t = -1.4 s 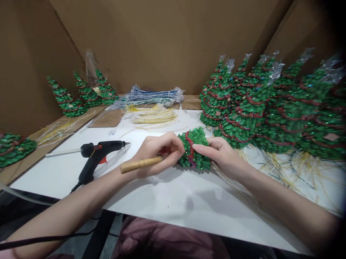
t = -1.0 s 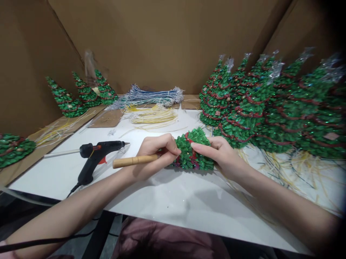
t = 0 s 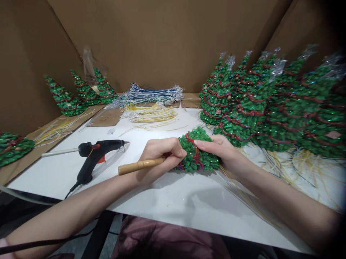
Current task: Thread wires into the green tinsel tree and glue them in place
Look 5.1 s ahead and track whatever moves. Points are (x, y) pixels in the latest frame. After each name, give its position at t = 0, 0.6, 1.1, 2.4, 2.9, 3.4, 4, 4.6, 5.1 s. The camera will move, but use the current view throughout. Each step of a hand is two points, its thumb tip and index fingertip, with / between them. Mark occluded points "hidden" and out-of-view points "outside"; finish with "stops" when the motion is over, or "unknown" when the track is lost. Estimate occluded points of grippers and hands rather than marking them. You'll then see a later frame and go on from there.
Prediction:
green Christmas tree with red garland: (194, 153) (193, 153) (193, 154) (193, 154) (191, 154) (185, 155) (185, 155) (189, 154) (190, 155)
wooden-handled awl: (145, 164) (145, 165) (146, 151) (145, 154) (131, 145) (121, 135) (123, 137) (138, 155) (144, 159)
left hand: (186, 155)/(177, 164) (186, 156)/(176, 165) (185, 154)/(177, 159) (185, 154)/(180, 158) (177, 144)/(182, 142) (160, 129)/(173, 126) (161, 126)/(171, 125) (185, 161)/(173, 160) (186, 160)/(175, 165)
right hand: (194, 143)/(193, 153) (194, 144)/(195, 156) (194, 148)/(193, 154) (194, 148)/(194, 155) (194, 150)/(195, 157) (194, 149)/(196, 158) (194, 150)/(194, 158) (194, 150)/(194, 158) (194, 152)/(196, 160)

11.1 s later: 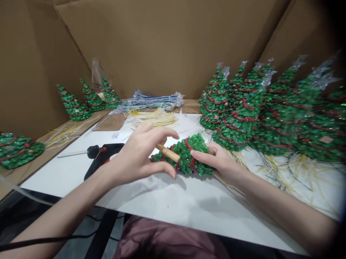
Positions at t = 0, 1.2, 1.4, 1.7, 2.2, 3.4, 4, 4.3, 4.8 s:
wooden-handled awl: (167, 152) (182, 158) (182, 158) (182, 158) (175, 152) (183, 156) (172, 152) (169, 149) (168, 152)
left hand: (180, 166)/(175, 139) (181, 152)/(176, 158) (181, 153)/(175, 159) (180, 151)/(177, 158) (180, 152)/(169, 156) (182, 150)/(179, 154) (178, 152)/(168, 154) (178, 152)/(169, 152) (178, 163)/(173, 155)
right hand: (190, 154)/(191, 161) (208, 155)/(210, 162) (209, 155)/(206, 163) (208, 154)/(203, 162) (205, 156)/(205, 162) (205, 155)/(204, 160) (204, 155)/(198, 161) (203, 156)/(197, 162) (202, 156)/(200, 162)

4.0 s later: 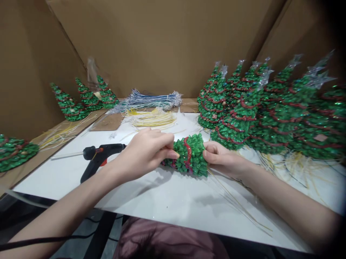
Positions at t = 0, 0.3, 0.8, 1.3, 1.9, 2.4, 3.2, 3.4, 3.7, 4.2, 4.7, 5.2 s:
wooden-handled awl: (171, 152) (167, 149) (166, 152) (143, 131) (148, 131) (152, 137) (177, 156) (178, 156) (179, 156) (181, 156) (169, 145) (161, 141)
left hand: (176, 152)/(167, 154) (176, 152)/(168, 152) (177, 163)/(172, 155) (170, 114)/(168, 144) (173, 116)/(166, 148) (137, 126)/(167, 144) (178, 152)/(170, 156) (177, 151)/(172, 156) (176, 150)/(172, 158) (175, 148)/(176, 158) (178, 150)/(173, 151) (177, 137)/(178, 142)

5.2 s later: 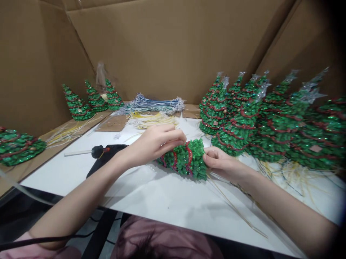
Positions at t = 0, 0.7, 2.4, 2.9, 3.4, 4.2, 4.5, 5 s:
green Christmas tree with red garland: (183, 158) (184, 158) (190, 159) (189, 160) (189, 159) (191, 160) (189, 160) (184, 159)
wooden-handled awl: (166, 144) (172, 145) (182, 162) (180, 162) (181, 161) (184, 162) (183, 162) (172, 149)
left hand: (181, 141)/(182, 146) (180, 151)/(183, 147) (176, 154)/(178, 164) (174, 156)/(175, 164) (174, 154)/(176, 164) (174, 153)/(179, 164) (175, 155)/(178, 164) (172, 149)/(170, 153)
right hand: (202, 158)/(205, 164) (205, 156)/(202, 168) (203, 158)/(197, 168) (203, 160)/(204, 166) (203, 159)/(202, 166) (203, 158)/(208, 165) (203, 158)/(204, 166) (203, 159)/(203, 164)

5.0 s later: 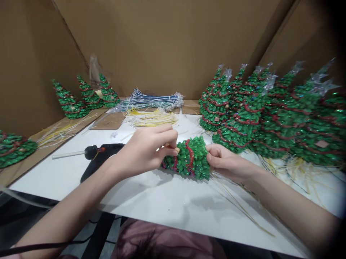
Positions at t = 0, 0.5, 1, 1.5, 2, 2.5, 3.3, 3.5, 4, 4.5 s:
green Christmas tree with red garland: (185, 158) (182, 159) (188, 162) (190, 162) stops
wooden-handled awl: (172, 147) (148, 142) (148, 149) (148, 152) (150, 146) (154, 139) (153, 133) (154, 131) (159, 126) (171, 119)
left hand: (172, 147)/(170, 152) (168, 131)/(172, 133) (189, 156)/(180, 157) (183, 156)/(175, 158) (185, 154)/(175, 155) (187, 153)/(177, 150) (178, 145)/(177, 142) (178, 145)/(176, 142) (180, 144)/(177, 141) (189, 143)/(186, 143)
right hand: (206, 159)/(205, 163) (199, 155)/(194, 167) (199, 146)/(204, 163) (199, 145)/(201, 161) (198, 143)/(191, 156) (197, 145)/(194, 157) (198, 146)/(197, 158) (197, 145)/(198, 158) (197, 145)/(197, 157) (199, 147)/(200, 159)

